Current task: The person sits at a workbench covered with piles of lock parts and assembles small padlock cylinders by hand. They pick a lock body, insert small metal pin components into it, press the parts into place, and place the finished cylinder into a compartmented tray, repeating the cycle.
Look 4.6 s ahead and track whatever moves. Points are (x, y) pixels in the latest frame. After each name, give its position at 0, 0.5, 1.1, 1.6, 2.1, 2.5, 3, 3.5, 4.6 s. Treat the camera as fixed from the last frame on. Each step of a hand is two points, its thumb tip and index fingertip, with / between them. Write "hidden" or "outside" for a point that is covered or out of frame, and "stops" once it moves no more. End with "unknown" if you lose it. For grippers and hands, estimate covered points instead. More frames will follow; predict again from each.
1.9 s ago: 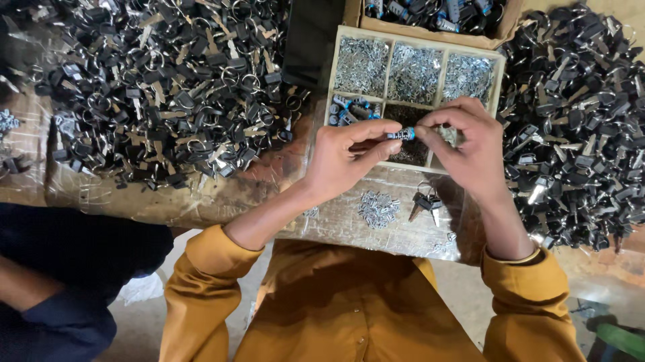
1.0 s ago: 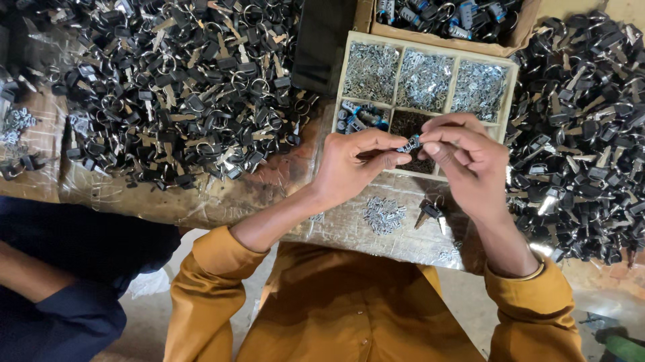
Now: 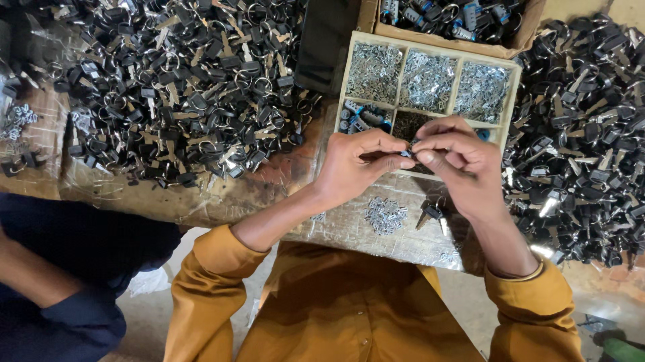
silver lock cylinder with blue cap: (407, 152) (409, 151) (412, 135) (420, 119) (414, 102) (416, 99) (412, 91) (409, 85) (409, 57)
left hand: (405, 160)/(404, 147) (408, 160)/(406, 148) (409, 146)/(409, 134) (407, 128)/(412, 111) (411, 111)/(412, 92) (407, 106)/(406, 93) (403, 98)/(401, 86) (397, 91)/(397, 82) (391, 68)/(393, 57)
right hand: (421, 159)/(420, 148) (419, 155)/(415, 144) (422, 142)/(420, 134) (437, 127)/(437, 118) (429, 111)/(425, 99) (426, 100)/(423, 91) (426, 93)/(422, 80) (423, 89)/(417, 76) (432, 53)/(433, 38)

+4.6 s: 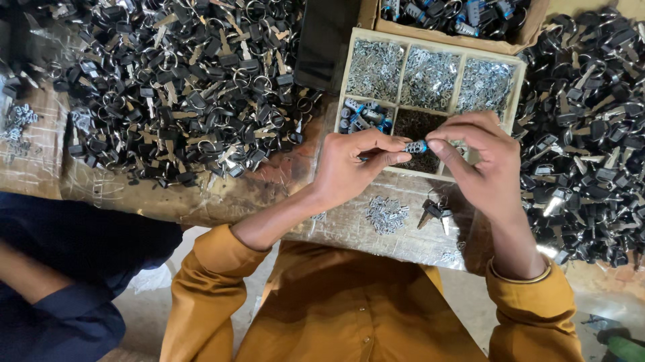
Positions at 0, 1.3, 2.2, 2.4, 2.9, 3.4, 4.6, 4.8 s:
silver lock cylinder with blue cap: (414, 147) (414, 137) (412, 122) (413, 119) (397, 122) (358, 222) (341, 211) (342, 209)
black-headed keys on a ring: (435, 209) (435, 209) (435, 209) (435, 209) (458, 183) (440, 166) (422, 145) (422, 145)
left hand: (399, 154)/(401, 146) (399, 145)/(400, 136) (401, 132)/(399, 121) (401, 128)/(397, 118) (383, 133)/(381, 123) (348, 230)/(346, 219) (335, 223)/(334, 207) (336, 221)/(335, 205)
right hand: (433, 144)/(434, 135) (429, 143)/(431, 131) (444, 197)/(442, 179) (451, 190)/(439, 168) (451, 181)/(467, 189) (437, 180)/(437, 166) (385, 230)/(384, 223) (380, 217)/(382, 209)

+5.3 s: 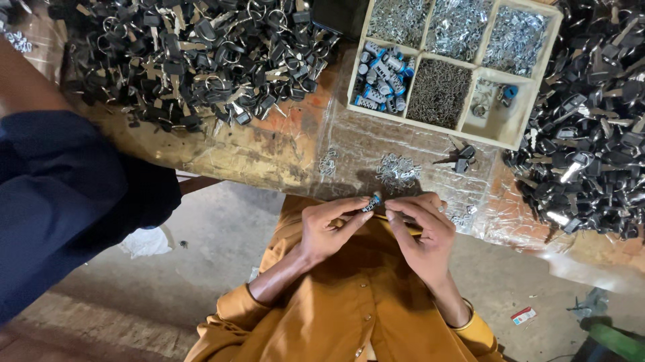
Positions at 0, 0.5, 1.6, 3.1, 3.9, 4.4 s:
silver lock cylinder with blue cap: (372, 203) (373, 204) (336, 193) (365, 201) (367, 201) (353, 200)
left hand: (365, 214)/(364, 200) (365, 215)/(365, 200) (332, 204)/(327, 190) (357, 212)/(357, 198) (358, 214)/(358, 198) (347, 211)/(344, 196)
right hand: (391, 214)/(392, 203) (383, 209)/(395, 198) (370, 221)/(360, 209) (390, 218)/(394, 210) (373, 208)/(382, 192) (369, 206)/(364, 194)

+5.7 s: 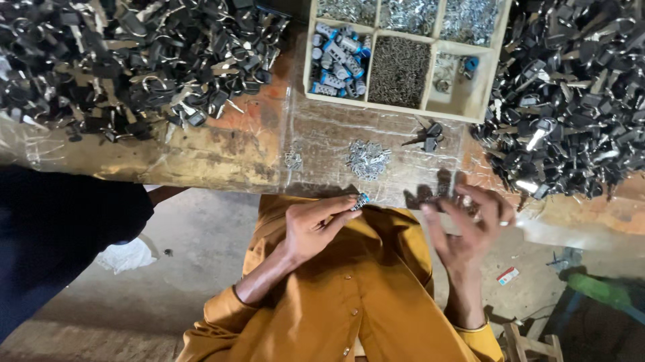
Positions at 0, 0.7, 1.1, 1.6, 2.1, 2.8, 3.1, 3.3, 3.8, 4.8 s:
silver lock cylinder with blue cap: (360, 201) (357, 200) (362, 201) (361, 201) (357, 197) (359, 198) (361, 200) (360, 211) (355, 213) (360, 220)
left hand: (354, 213)/(350, 199) (351, 211)/(347, 198) (353, 212)/(351, 199) (353, 213)/(352, 199) (350, 210)/(348, 195) (353, 211)/(349, 198) (351, 213)/(350, 203) (354, 221)/(354, 205) (356, 215)/(342, 210) (355, 221)/(344, 212)
right hand: (421, 206)/(439, 199) (407, 221)/(411, 216) (370, 211)/(377, 197) (389, 211)/(402, 199) (398, 210)/(405, 198) (367, 211)/(383, 198) (365, 217)/(379, 194) (370, 217)/(369, 197) (366, 224)/(366, 206) (371, 228)/(370, 212)

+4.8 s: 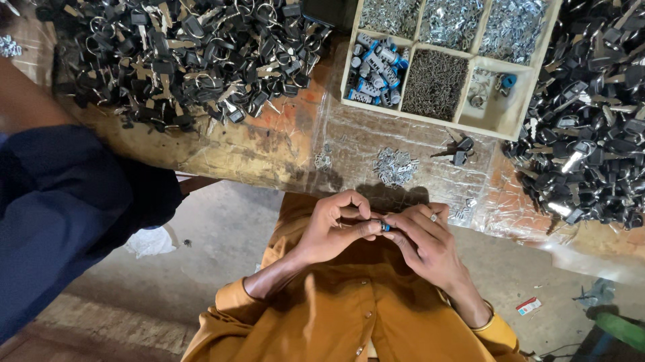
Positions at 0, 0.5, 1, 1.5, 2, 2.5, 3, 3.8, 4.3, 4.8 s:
silver lock cylinder with blue cap: (380, 225) (382, 226) (381, 226) (380, 220) (381, 218) (410, 223) hidden hidden hidden hidden
black-headed keys on a ring: (459, 151) (459, 151) (459, 151) (459, 151) (422, 220) (438, 215) hidden hidden hidden hidden
black-headed keys on a ring: hidden hidden hidden hidden hidden hidden hidden hidden (594, 165) (567, 176)
left hand: (376, 225)/(365, 216) (377, 229)/(373, 215) (379, 228)/(352, 221) (376, 221)/(341, 215) (376, 217)/(344, 211) (385, 237)/(365, 226) (385, 232)/(379, 221) (362, 93)/(384, 63) (363, 77)/(387, 56) (403, 87)/(425, 69)
right hand: (391, 233)/(390, 217) (392, 235)/(391, 218) (389, 238)/(389, 220) (459, 174)/(467, 160) (420, 224)/(420, 216) (441, 223)/(421, 213) (520, 19)/(513, 20) (542, 159)/(550, 147) (567, 152)/(576, 141) (543, 158)/(555, 160)

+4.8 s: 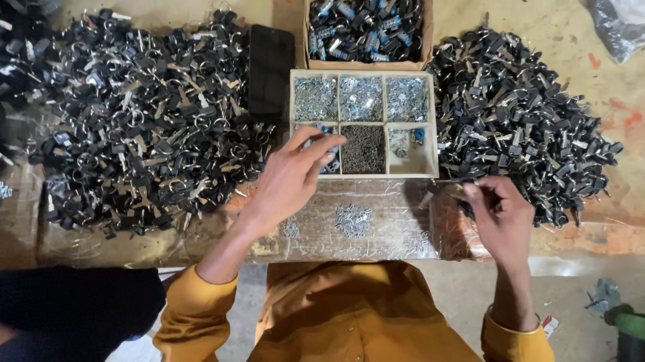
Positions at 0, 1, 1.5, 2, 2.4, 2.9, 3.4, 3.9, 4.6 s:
black-headed keys on a ring: (481, 197) (427, 199) (402, 207) stops
left hand: (328, 157)/(340, 141) (361, 165)/(360, 151) (355, 167)/(354, 149) (350, 166)/(350, 151) (354, 170)/(350, 155) (352, 168)/(349, 155) (352, 171)/(350, 158) (354, 175)/(350, 161) (356, 174)/(352, 162)
right hand: (464, 186)/(474, 185) (412, 208)/(411, 193) (374, 160)/(377, 153) (373, 153)/(373, 143) (366, 161)/(364, 153) (371, 157)/(366, 147) (380, 150)/(380, 142) (367, 165)/(362, 160) (366, 168)/(364, 159)

